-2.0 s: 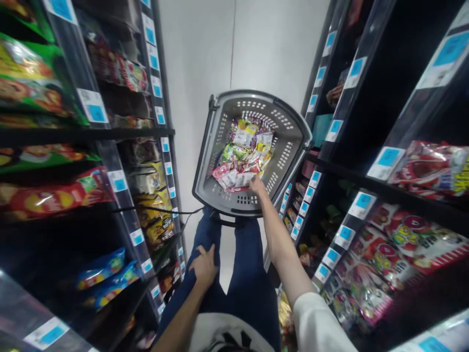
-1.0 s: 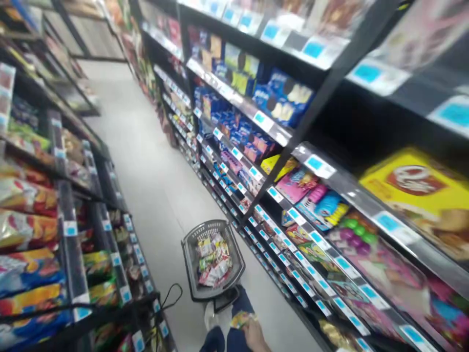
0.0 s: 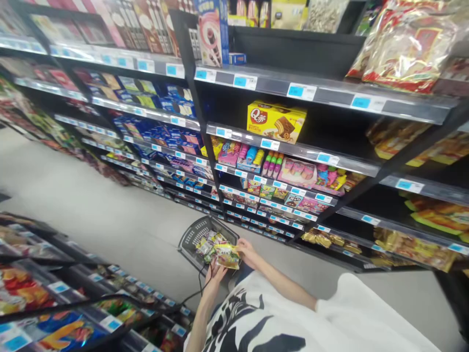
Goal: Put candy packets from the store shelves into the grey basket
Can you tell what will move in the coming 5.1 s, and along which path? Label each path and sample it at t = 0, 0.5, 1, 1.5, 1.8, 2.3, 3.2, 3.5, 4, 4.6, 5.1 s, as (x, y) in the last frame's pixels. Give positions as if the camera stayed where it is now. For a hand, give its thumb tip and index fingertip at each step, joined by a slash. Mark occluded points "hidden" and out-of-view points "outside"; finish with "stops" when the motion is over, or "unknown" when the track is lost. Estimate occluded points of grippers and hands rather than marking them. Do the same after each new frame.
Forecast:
yellow candy packet: (227, 256) (234, 253) (240, 245) (233, 248) (232, 239) (237, 243) (235, 244) (234, 244) (231, 240) (225, 242) (232, 253)
left hand: (223, 265)/(219, 258) (236, 269)/(234, 261) (237, 265)/(237, 259) (232, 265)/(230, 255) (228, 258)/(231, 247) (240, 267)/(245, 262) (236, 264)/(240, 261) (235, 266)/(239, 261) (225, 260)/(229, 259) (216, 254)/(216, 253) (217, 256)/(219, 254)
right hand: (234, 250)/(238, 246) (233, 245)/(234, 242) (239, 234)/(241, 233) (232, 237)/(235, 236) (229, 236)/(228, 234) (242, 225)/(227, 234) (240, 224)/(226, 232) (239, 223)/(226, 232) (236, 225)/(227, 229) (230, 230)/(235, 227) (232, 256)/(231, 249)

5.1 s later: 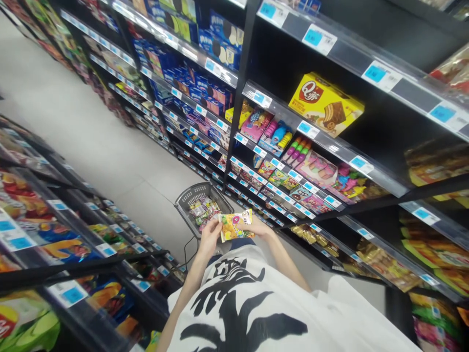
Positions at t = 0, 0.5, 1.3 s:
yellow candy packet: (237, 225) (267, 221) (275, 203)
left hand: (222, 223)/(222, 222) (238, 238)/(238, 238) (227, 266)/(228, 266)
right hand: (238, 228)/(236, 221) (267, 224)/(265, 221) (279, 206)/(277, 201)

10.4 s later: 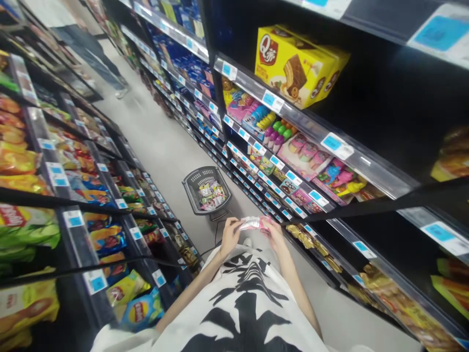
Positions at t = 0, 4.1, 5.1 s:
pink peach candy packet: (251, 224) hidden (161, 180)
left hand: (240, 228)/(245, 223) (201, 207)/(202, 206) (161, 180)/(161, 180)
right hand: (261, 220)/(260, 220) (197, 201)/(198, 204) (194, 198)/(194, 201)

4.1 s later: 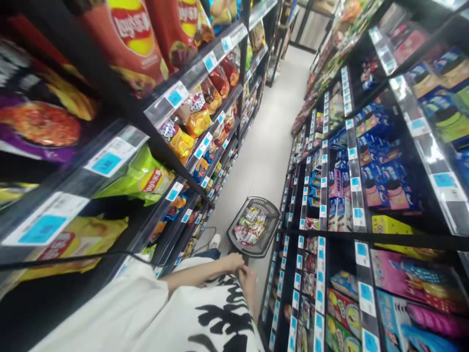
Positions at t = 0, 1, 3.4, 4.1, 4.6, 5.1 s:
left hand: (239, 273)/(240, 274) (241, 198)/(241, 195) (223, 175)/(221, 174) (231, 210)/(230, 210) (220, 218)/(219, 214) (220, 217)/(216, 212)
right hand: (243, 270)/(240, 273) (242, 249)/(240, 250) unknown

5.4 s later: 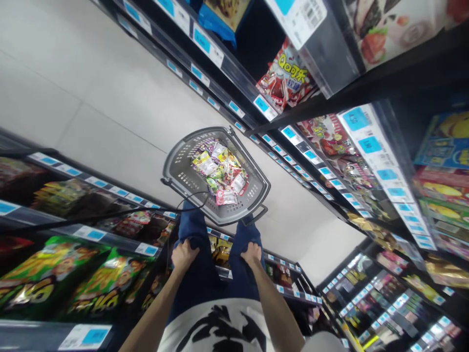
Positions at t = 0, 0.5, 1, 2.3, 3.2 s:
left hand: (197, 247)/(189, 245) (195, 245)/(191, 242) (193, 247)/(183, 244) (188, 233)/(176, 232) (236, 227)/(240, 216)

